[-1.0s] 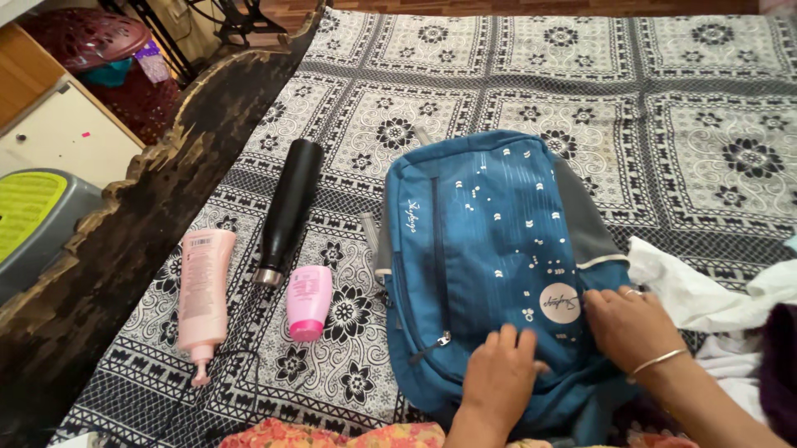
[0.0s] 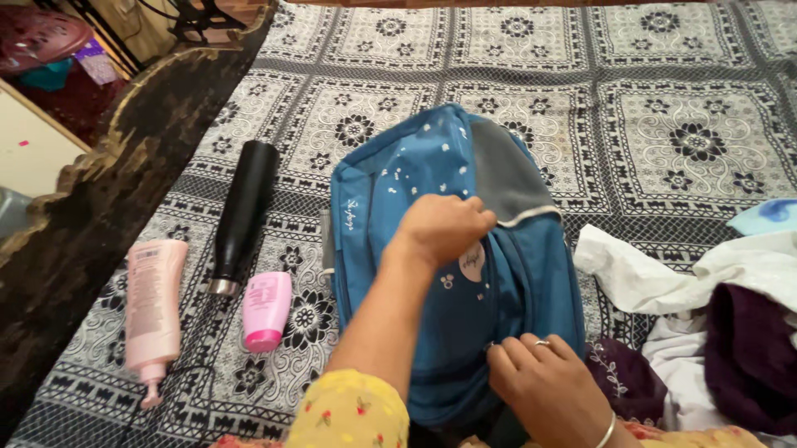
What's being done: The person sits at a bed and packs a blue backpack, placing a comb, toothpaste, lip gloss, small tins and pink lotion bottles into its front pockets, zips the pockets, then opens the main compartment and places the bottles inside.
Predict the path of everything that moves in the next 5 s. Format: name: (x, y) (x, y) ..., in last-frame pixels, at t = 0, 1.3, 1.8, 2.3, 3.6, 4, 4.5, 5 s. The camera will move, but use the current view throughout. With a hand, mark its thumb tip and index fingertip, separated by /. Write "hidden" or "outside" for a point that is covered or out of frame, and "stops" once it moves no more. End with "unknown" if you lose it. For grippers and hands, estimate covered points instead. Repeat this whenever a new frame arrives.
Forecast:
blue backpack: (451, 261) (440, 273) (441, 273) (457, 275) (433, 258) (435, 248) (422, 254) (365, 249)
left hand: (473, 225)/(474, 225) (505, 362)/(495, 364) (491, 359)/(466, 372) (400, 376)/(381, 391) (322, 261)/(322, 266) (324, 231)/(316, 235) (302, 275)/(279, 262) (309, 263)/(294, 245)
right hand: (497, 375)/(502, 363) (519, 336)/(500, 329) (510, 331)/(506, 317) (558, 299)/(557, 288) (441, 320)/(447, 307) (439, 334)/(444, 327) (460, 304)/(451, 289) (354, 97)/(335, 90)

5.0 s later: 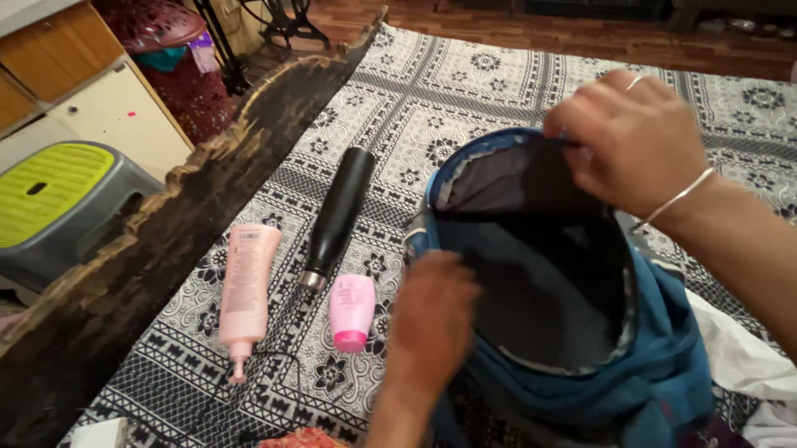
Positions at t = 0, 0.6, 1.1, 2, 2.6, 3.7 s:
blue backpack: (548, 292) (534, 289) (530, 285) (528, 293) (526, 290) (519, 298)
small pink lotion bottle: (351, 311) (351, 311) (351, 311) (359, 297) (467, 270) (470, 267)
left hand: (471, 291)/(459, 271) (500, 243)/(486, 225) (460, 231)/(452, 234) (369, 300)/(356, 316) (472, 275)/(460, 294) (279, 338)/(214, 330)
right hand: (572, 147)/(557, 137) (544, 254)/(546, 192) (523, 290)/(528, 225) (548, 224)/(562, 212) (548, 219)/(566, 215) (544, 227)/(563, 224)

